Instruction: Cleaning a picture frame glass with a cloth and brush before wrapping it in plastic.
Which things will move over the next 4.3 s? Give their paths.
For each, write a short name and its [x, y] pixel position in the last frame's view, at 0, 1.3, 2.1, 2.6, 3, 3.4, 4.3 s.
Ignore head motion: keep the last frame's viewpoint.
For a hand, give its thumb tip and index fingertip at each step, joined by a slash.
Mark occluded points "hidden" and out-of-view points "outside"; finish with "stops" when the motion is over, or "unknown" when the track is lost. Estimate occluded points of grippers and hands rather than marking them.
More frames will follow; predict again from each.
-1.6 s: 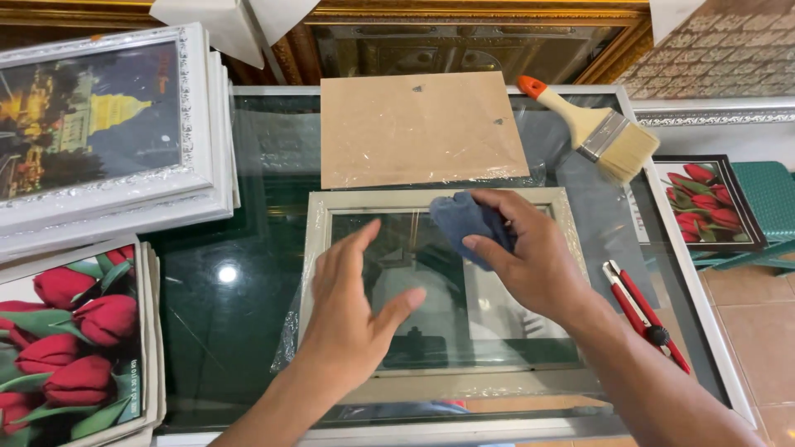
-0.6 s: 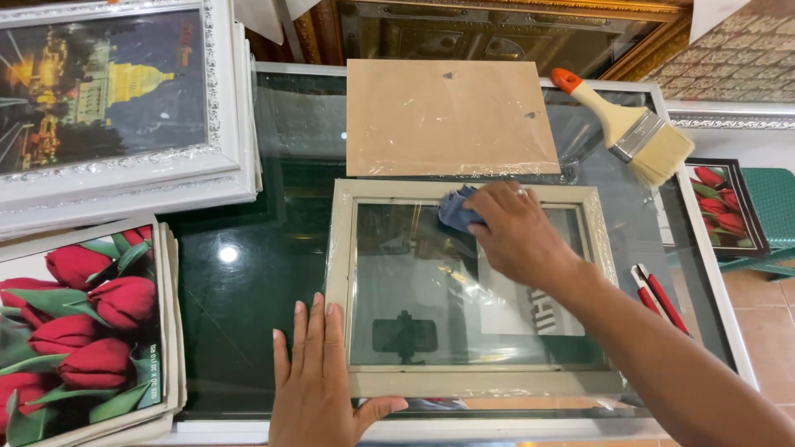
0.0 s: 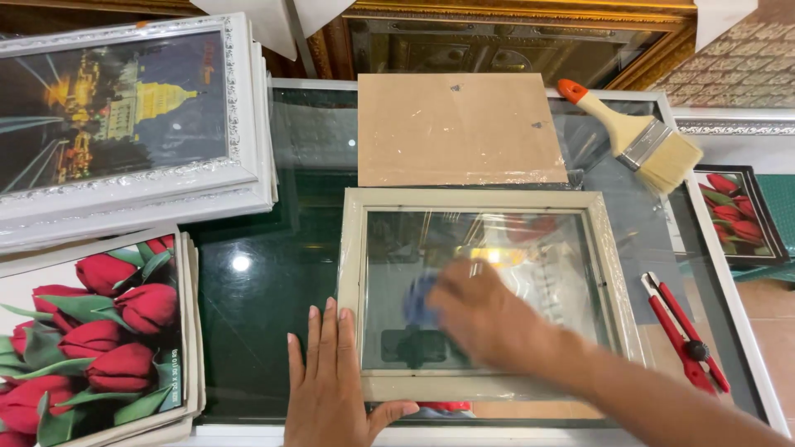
blue cleaning cloth: [421, 302] [457, 330] [417, 341] [391, 228] [574, 232] [389, 234] [599, 347]
right hand: [448, 304]/[415, 306] [499, 335]/[452, 344] [438, 339]/[414, 350] [394, 246]/[400, 229] [574, 239]/[589, 226] [395, 251]/[402, 239] [611, 368]/[596, 345]

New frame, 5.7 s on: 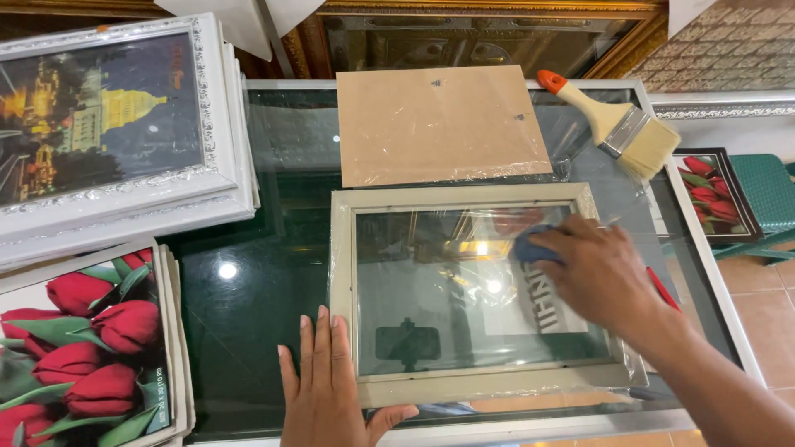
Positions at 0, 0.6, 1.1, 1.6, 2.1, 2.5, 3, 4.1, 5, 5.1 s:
blue cleaning cloth: [534, 246] [356, 224] [423, 250] [510, 220] [569, 337] [377, 319] [428, 245] [455, 291] [503, 242] [522, 241]
left hand: [422, 407]/[337, 319] [421, 404]/[336, 318] [421, 403]/[334, 319] [421, 404]/[335, 316] [420, 403]/[335, 313] [419, 401]/[333, 313] [422, 401]/[336, 316] [464, 284]/[451, 241] [507, 228]/[489, 209] [526, 228]/[507, 211]
right hand: [540, 259]/[529, 237] [364, 232]/[373, 226] [428, 260]/[423, 237] [518, 230]/[518, 223] [601, 360]/[563, 335] [391, 337]/[377, 321] [433, 266]/[435, 254] [476, 293]/[479, 278] [589, 208]/[587, 194] [588, 207]/[585, 193]

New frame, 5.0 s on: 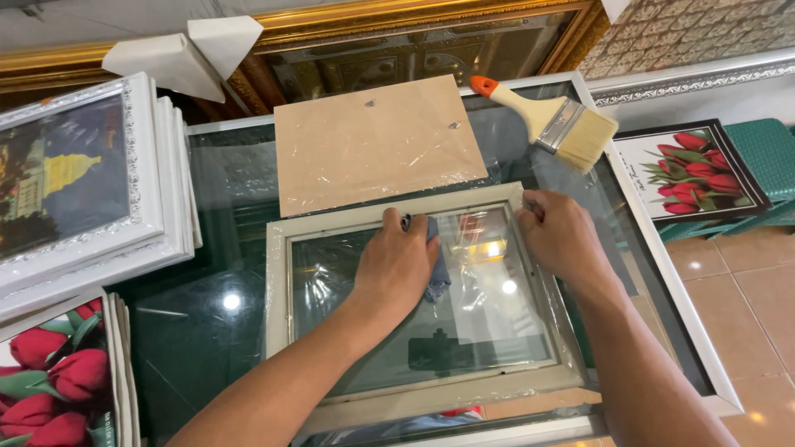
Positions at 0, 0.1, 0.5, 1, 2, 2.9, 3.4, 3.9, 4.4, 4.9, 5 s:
blue cleaning cloth: [434, 258] [454, 255] [502, 244] [506, 242] [535, 302] [359, 337] [340, 353] [314, 351] [323, 321] [418, 254] [449, 236]
left hand: [434, 244]/[419, 226] [455, 242]/[437, 226] [497, 230]/[482, 217] [508, 231]/[504, 217] [526, 319]/[535, 320] [366, 347]/[393, 331] [335, 324]/[357, 279] [370, 434]/[272, 330] [370, 432]/[265, 332] [371, 435]/[266, 334] [362, 433]/[268, 333]
right hand: [520, 215]/[523, 200] [518, 214]/[521, 199] [520, 217]/[520, 199] [522, 218]/[518, 196] [518, 222]/[528, 197] [502, 217]/[504, 191] [367, 331]/[352, 298] [353, 355]/[333, 328] [366, 322]/[353, 313] [451, 260]/[466, 247] [492, 244]/[515, 241]

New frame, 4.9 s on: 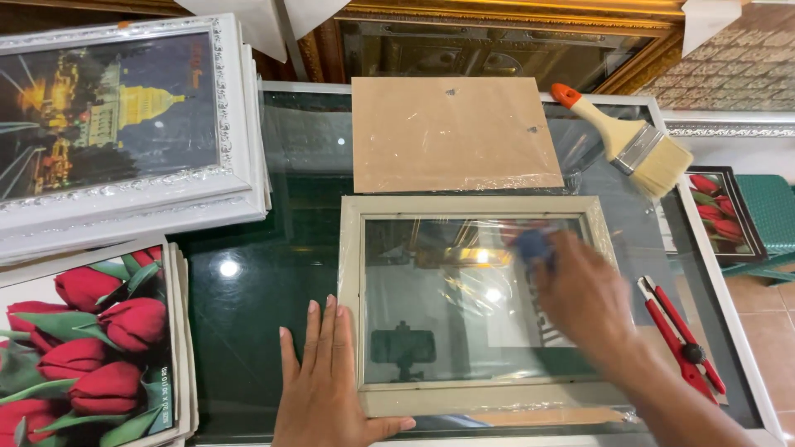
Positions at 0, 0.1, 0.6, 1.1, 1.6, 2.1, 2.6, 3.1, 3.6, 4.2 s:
blue cleaning cloth: [533, 248] [579, 234] [379, 230] [379, 362] [680, 245] [687, 261] stops
wide paintbrush with orange-tipped handle: [625, 139] [625, 139] [625, 139] [625, 139] [625, 139] [617, 142] [666, 100] [396, 262] [609, 253] [418, 236]
right hand: [535, 259]/[547, 248] [584, 249]/[606, 249] [408, 243]/[405, 233] [395, 380]/[383, 364] [671, 247]/[694, 238] [605, 172]/[633, 106] [606, 151]/[661, 91] [377, 330]/[379, 247] [614, 307]/[603, 229] [413, 302]/[407, 230]

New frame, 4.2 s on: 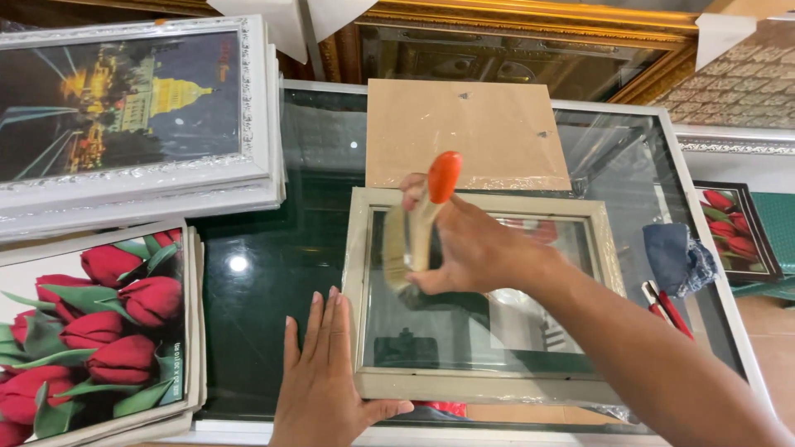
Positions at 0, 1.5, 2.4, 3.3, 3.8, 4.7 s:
wide paintbrush with orange-tipped handle: [420, 226] [644, 259] [513, 318] [407, 245] [500, 252] [609, 247]
right hand: [412, 287]/[409, 218] [626, 272]/[610, 245] [511, 336]/[476, 303] [398, 242]/[376, 237] [482, 261]/[484, 211] [614, 241]/[599, 225]

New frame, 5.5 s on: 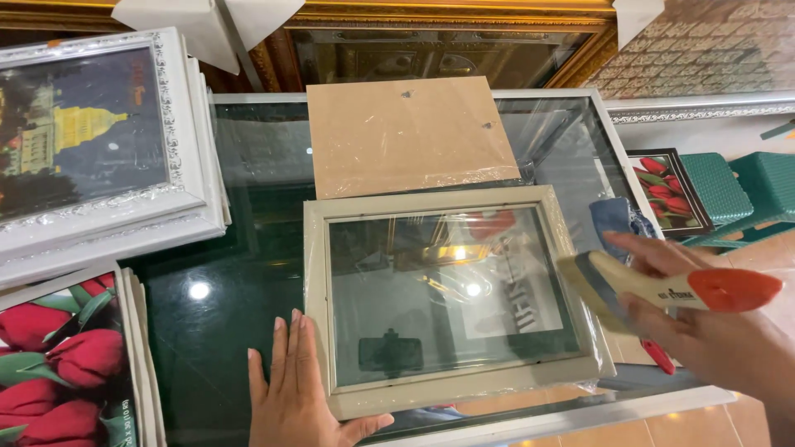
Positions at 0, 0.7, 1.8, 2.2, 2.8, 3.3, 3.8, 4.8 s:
wide paintbrush with orange-tipped handle: [640, 292] [523, 246] [365, 377] [414, 233] [577, 214] [406, 326] [679, 168] [574, 125]
right hand: [628, 297]/[610, 238] [511, 261]/[499, 227] [384, 388]/[321, 367] [403, 228]/[403, 212] [570, 213]/[563, 207] [400, 322]/[389, 303] [652, 170]/[655, 138] [602, 226]/[625, 218]

